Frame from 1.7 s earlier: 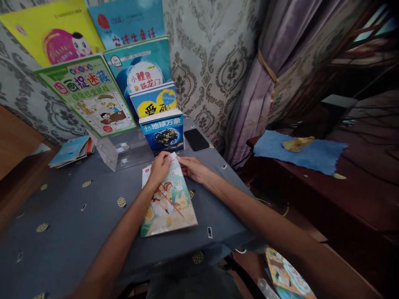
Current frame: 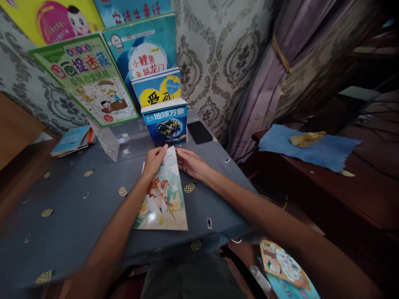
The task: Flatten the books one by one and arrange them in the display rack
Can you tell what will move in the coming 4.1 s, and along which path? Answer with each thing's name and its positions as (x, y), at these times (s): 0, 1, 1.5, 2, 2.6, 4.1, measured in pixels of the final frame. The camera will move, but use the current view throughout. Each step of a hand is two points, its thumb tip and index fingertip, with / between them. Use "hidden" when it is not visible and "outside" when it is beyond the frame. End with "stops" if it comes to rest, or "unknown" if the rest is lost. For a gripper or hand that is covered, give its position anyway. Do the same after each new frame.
white Journey to the West (西游记) book: (163, 189) (169, 176) (170, 176) (169, 177) (170, 177) (177, 176)
left hand: (167, 145)/(164, 158) (184, 206)/(184, 190) (181, 201)/(183, 190) (184, 207)/(183, 190) (160, 172)/(158, 162) (149, 150)/(163, 151)
right hand: (173, 147)/(171, 150) (191, 155)/(189, 151) (197, 175)/(192, 175) (190, 204)/(186, 181) (180, 167)/(182, 154) (182, 147)/(177, 155)

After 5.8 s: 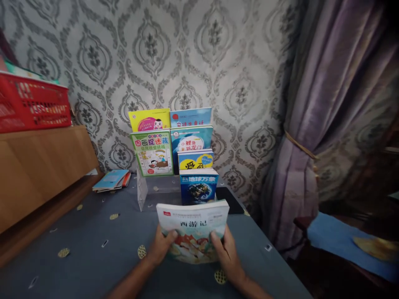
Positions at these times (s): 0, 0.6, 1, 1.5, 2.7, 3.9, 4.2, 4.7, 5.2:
white Journey to the West (西游记) book: (193, 233) (196, 231) (196, 231) (193, 226) (175, 226) (156, 200) (146, 161) (148, 149) (150, 149)
left hand: (176, 230)/(175, 222) (178, 240)/(187, 225) (180, 243)/(188, 228) (174, 226)/(181, 225) (147, 215)/(157, 220) (145, 199)/(143, 193) (134, 163)/(132, 159) (137, 151)/(135, 145) (140, 150)/(137, 143)
right hand: (211, 230)/(205, 215) (207, 231)/(204, 225) (206, 232)/(204, 229) (212, 227)/(203, 217) (194, 243)/(192, 234) (173, 207)/(172, 192) (163, 170)/(162, 162) (165, 156)/(164, 149) (166, 155)/(166, 151)

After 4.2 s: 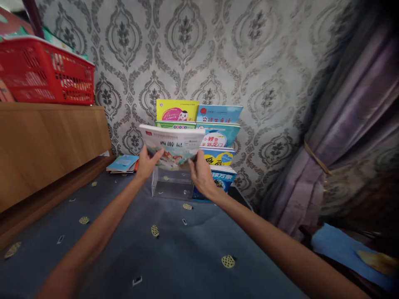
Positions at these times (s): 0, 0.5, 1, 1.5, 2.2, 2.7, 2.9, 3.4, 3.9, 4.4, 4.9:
white Journey to the West (西游记) book: (173, 149) (175, 138) (175, 139) (176, 135) (175, 132) (175, 135) (174, 135) (175, 141) (175, 145) stops
left hand: (163, 149)/(157, 145) (166, 139)/(161, 132) (167, 138)/(162, 131) (166, 129)/(164, 129) (163, 129)/(163, 132) (162, 133)/(162, 137) (162, 131)/(163, 136) (164, 133)/(162, 141) (163, 141)/(157, 141) (163, 142)/(157, 142) (162, 142)/(158, 144)
right hand: (189, 160)/(188, 152) (191, 148)/(191, 141) (190, 147)/(190, 143) (191, 143)/(191, 141) (191, 141)/(192, 139) (190, 144)/(192, 143) (189, 143)/(190, 140) (193, 135)/(193, 119) (197, 138)/(194, 126) (193, 142)/(189, 130) (181, 190)/(172, 187)

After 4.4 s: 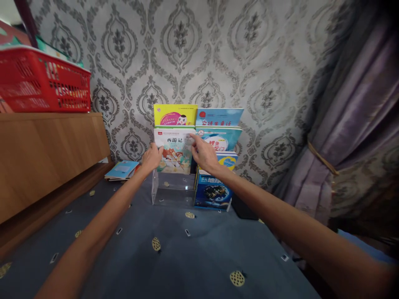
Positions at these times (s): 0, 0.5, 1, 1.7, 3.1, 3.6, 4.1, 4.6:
light blue book with a girl on the cover: (122, 169) (122, 169) (122, 169) (122, 169) (121, 171) (129, 212) (131, 215) (151, 236)
left hand: (161, 147)/(156, 148) (161, 148)/(157, 150) (160, 149)/(156, 152) (157, 166)/(156, 158) (132, 185)/(131, 182) (144, 206)/(138, 210) (129, 196)/(129, 195) (141, 210)/(138, 210)
right hand: (193, 147)/(188, 135) (182, 199)/(173, 196) (185, 177)/(177, 167) (181, 233)/(173, 229) (180, 232)/(174, 235) (180, 234)/(173, 235) (180, 233)/(173, 235) (175, 245)/(167, 239)

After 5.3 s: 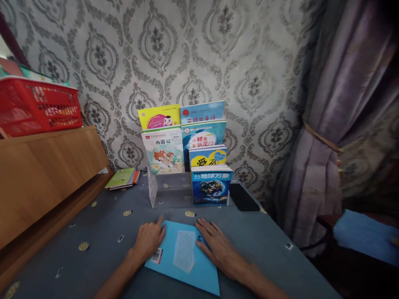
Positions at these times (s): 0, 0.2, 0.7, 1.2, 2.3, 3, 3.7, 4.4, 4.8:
light blue book with a girl on the cover: (185, 253) (185, 253) (186, 253) (182, 242) (190, 232) (196, 239) (221, 260) (220, 263) (221, 264)
left hand: (163, 226)/(163, 220) (163, 226)/(165, 223) (188, 296)/(195, 247) (184, 262)/(187, 258) (175, 205)/(174, 215) (180, 219)/(177, 226) (191, 226)/(191, 231) (192, 228)/(199, 226) (195, 228)/(199, 227)
right hand: (195, 242)/(191, 225) (198, 242)/(194, 224) (198, 242)/(194, 224) (202, 236)/(195, 229) (211, 224)/(205, 226) (208, 228)/(205, 232) (226, 216)/(223, 217) (221, 228)/(210, 222) (229, 223)/(220, 219)

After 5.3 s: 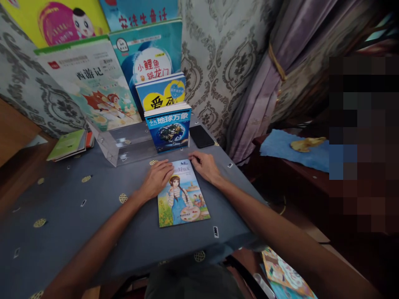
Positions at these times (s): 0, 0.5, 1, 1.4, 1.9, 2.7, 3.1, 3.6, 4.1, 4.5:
light blue book with a girl on the cover: (181, 192) (180, 193) (180, 192) (180, 191) (180, 189) (176, 176) stops
left hand: (173, 171)/(177, 170) (188, 169)/(192, 166) (193, 185)/(197, 177) (196, 203)/(203, 196) (197, 223)/(208, 215) (187, 203)/(200, 197) (167, 209)/(181, 205) (156, 212)/(168, 208) (158, 210)/(169, 209) (158, 182)/(156, 170)
right hand: (193, 158)/(185, 156) (192, 157)/(185, 156) (192, 158)/(185, 157) (192, 158)/(185, 156) (192, 159)/(185, 157) (186, 164)/(181, 160) (186, 165)/(181, 162) (182, 168)/(178, 166) (169, 176)/(165, 166) (177, 167)/(176, 156)

